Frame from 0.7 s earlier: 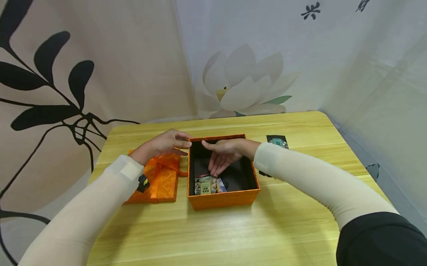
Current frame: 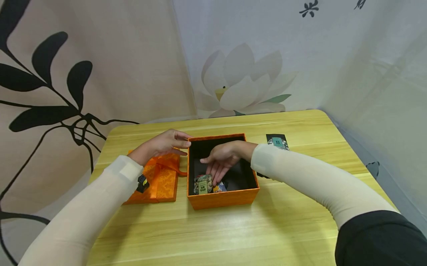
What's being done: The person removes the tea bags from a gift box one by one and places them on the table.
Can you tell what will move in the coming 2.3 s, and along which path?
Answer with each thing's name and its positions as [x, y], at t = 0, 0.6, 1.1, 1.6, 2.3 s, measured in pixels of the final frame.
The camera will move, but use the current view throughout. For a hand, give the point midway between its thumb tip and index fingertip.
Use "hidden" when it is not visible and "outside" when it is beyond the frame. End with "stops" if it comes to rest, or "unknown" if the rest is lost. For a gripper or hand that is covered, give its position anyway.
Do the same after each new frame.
tea bag with pale yellow label: [203, 186] [203, 186] [204, 183] [210, 168] [245, 139]
right hand: [200, 168] [205, 174] [206, 170] [214, 154] [249, 128]

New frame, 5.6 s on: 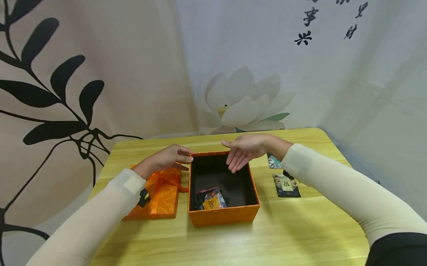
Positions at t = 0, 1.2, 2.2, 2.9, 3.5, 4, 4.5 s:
tea bag with orange label: [211, 202] [211, 202] [211, 202] [210, 203] [210, 203] [209, 202] [212, 194]
right hand: [221, 154] [207, 168] [205, 174] [204, 189] [208, 194] [208, 190] [212, 180]

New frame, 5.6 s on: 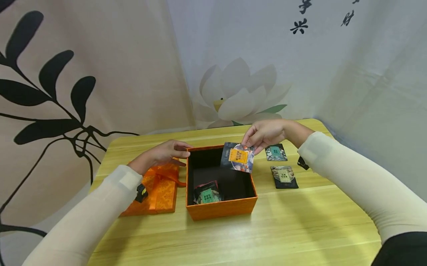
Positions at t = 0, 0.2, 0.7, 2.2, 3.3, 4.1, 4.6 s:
tea bag with orange label: [238, 157] [248, 154] [278, 164] [292, 198] stops
right hand: [240, 147] [251, 145] [278, 155] [293, 186] [264, 147] [235, 132] [214, 141]

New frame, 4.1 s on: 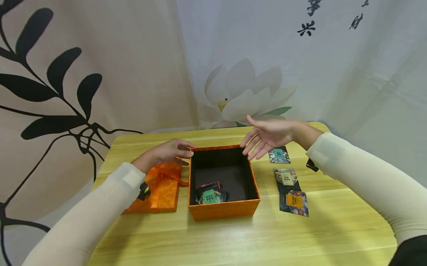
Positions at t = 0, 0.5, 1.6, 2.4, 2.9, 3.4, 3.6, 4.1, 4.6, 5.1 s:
tea bag with green label: [209, 196] [209, 196] [209, 196] [209, 196] [209, 196] [206, 197] [205, 197] [206, 195] [209, 189] [218, 175]
right hand: [240, 133] [218, 142] [203, 163] [199, 168] [198, 169] [198, 175] [199, 176] [207, 183] [211, 174] [222, 159]

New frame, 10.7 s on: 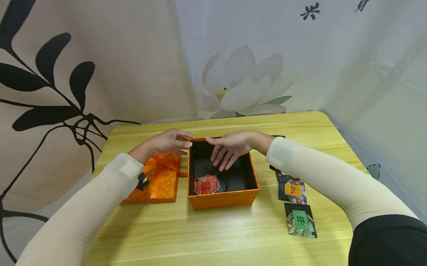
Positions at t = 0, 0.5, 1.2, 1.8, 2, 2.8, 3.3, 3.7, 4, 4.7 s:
tea bag with red label: [207, 185] [207, 185] [207, 185] [205, 187] [206, 183] [238, 151] [284, 134] [303, 135] [308, 136] [303, 144]
right hand: [205, 150] [201, 155] [199, 160] [199, 169] [200, 165] [235, 129] [280, 115] [297, 118] [302, 121] [299, 129]

